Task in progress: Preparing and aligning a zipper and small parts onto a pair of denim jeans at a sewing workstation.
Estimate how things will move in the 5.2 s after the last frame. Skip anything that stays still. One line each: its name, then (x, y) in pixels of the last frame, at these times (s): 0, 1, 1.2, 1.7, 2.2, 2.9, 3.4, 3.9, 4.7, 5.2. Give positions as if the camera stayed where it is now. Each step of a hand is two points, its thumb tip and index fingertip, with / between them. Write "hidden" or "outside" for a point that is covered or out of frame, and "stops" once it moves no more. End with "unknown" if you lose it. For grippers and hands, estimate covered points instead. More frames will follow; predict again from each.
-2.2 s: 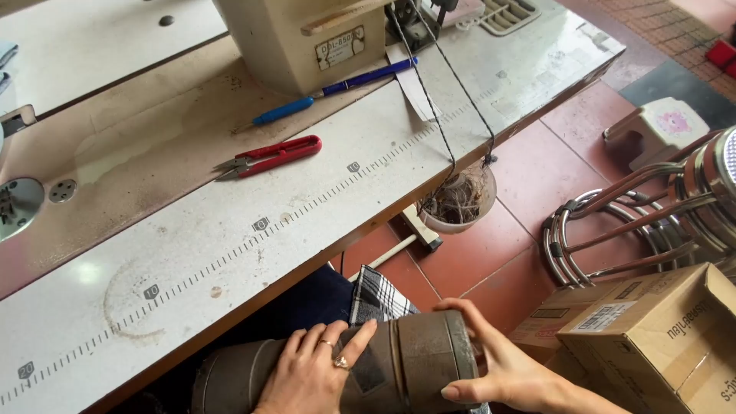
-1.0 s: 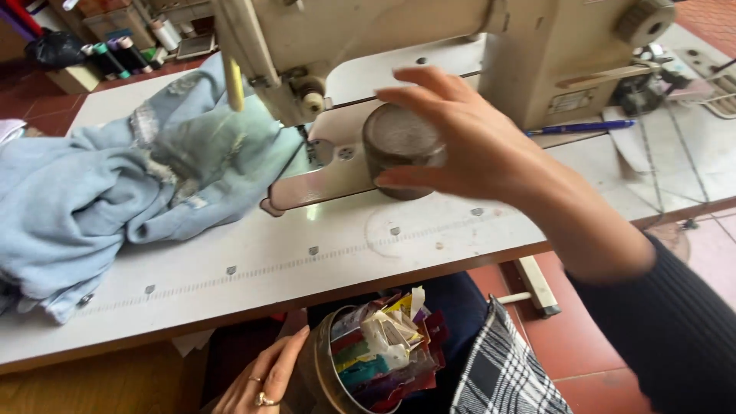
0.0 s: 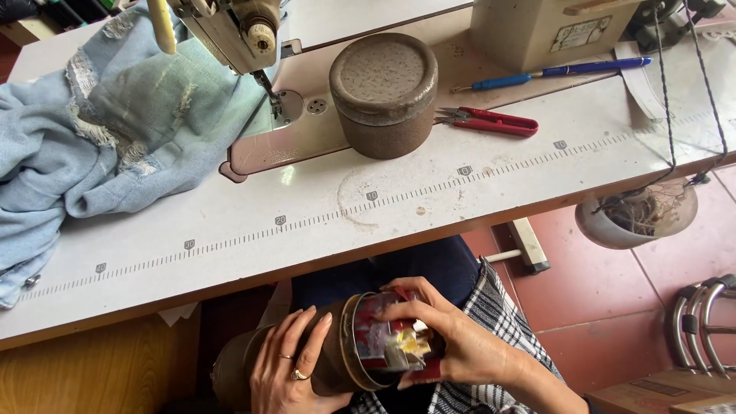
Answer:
brown tube canister: (299, 362) (344, 345) (338, 348) (370, 349) (384, 345) (383, 344) (379, 344) (387, 343) hidden hidden
bundle of plastic zipper packets: (398, 338) (455, 316) (450, 310) (459, 301) (466, 302) (465, 298) (461, 298) (454, 300) (430, 296) (414, 293)
dark grey zipper: hidden (441, 319) (432, 315) (436, 314) (431, 317) (431, 315) (441, 317) (482, 310) (188, 117) (223, 168)
left hand: (355, 371)/(326, 317) (367, 380)/(370, 295) (393, 327)/(386, 289) (433, 311)/(431, 294) (434, 313)/(433, 300) (433, 305)/(429, 299) (432, 307)/(426, 299) (423, 308)/(419, 302) (413, 291)/(416, 285) (407, 305)/(411, 297)
right hand: (398, 387)/(381, 321) (506, 332)/(491, 310) (501, 318)/(492, 300) (529, 279)/(510, 259) (536, 275)/(517, 271) (531, 297)/(515, 295) (503, 309)/(503, 315) (574, 266)/(572, 273) (184, 95)/(196, 100) (440, 266)/(423, 280)

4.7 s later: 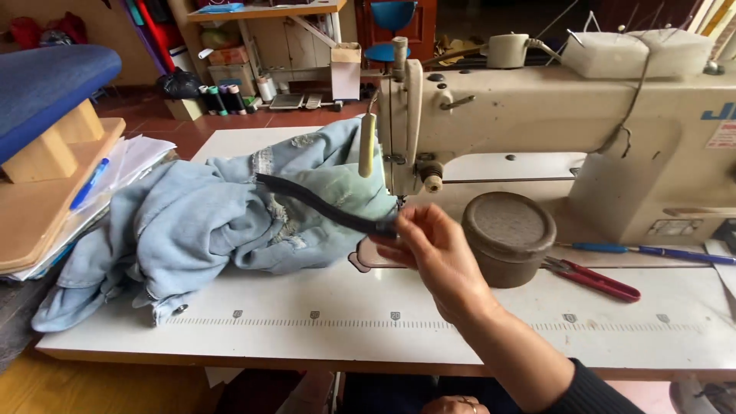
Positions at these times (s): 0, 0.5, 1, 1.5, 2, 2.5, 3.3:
dark grey zipper: (324, 208) (330, 251) stops
left hand: outside outside outside outside/(509, 395) outside/(520, 401) outside/(517, 408) outside/(502, 398)
right hand: (397, 216)/(395, 218) (552, 406)/outside outside outside outside/(592, 413) outside outside

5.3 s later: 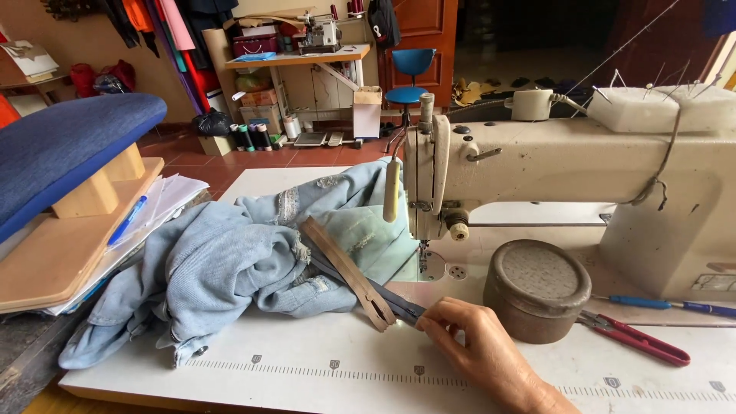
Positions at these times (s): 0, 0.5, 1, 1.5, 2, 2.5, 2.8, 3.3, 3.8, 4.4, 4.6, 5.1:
right hand: (423, 324)/(426, 336) (421, 331)/(422, 343) (430, 327)/(434, 337) outside outside outside outside outside outside outside outside outside

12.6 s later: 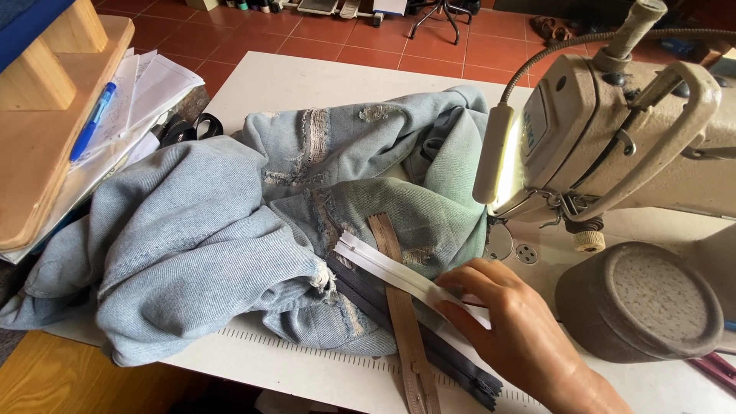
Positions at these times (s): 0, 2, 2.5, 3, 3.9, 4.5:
dark grey zipper: (416, 334) (391, 327) (403, 335) (438, 381) outside outside
white zipper: (416, 284) (391, 305) (411, 314) (414, 346) outside outside
right hand: (438, 302)/(438, 291) (387, 357)/(398, 302) (429, 364)/(429, 308) (414, 358)/(412, 326) outside outside

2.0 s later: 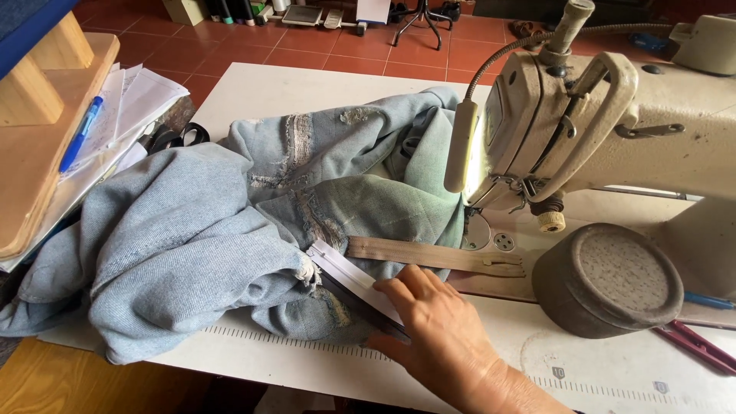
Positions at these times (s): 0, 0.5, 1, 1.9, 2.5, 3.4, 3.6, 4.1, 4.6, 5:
dark grey zipper: (374, 314) (385, 321) (417, 360) outside outside hidden hidden hidden hidden hidden
white zipper: (374, 294) (393, 302) (395, 330) outside outside outside outside outside stops
right hand: (372, 344)/(380, 291) (411, 348)/(409, 295) (395, 340)/(393, 313) outside outside outside outside outside outside outside

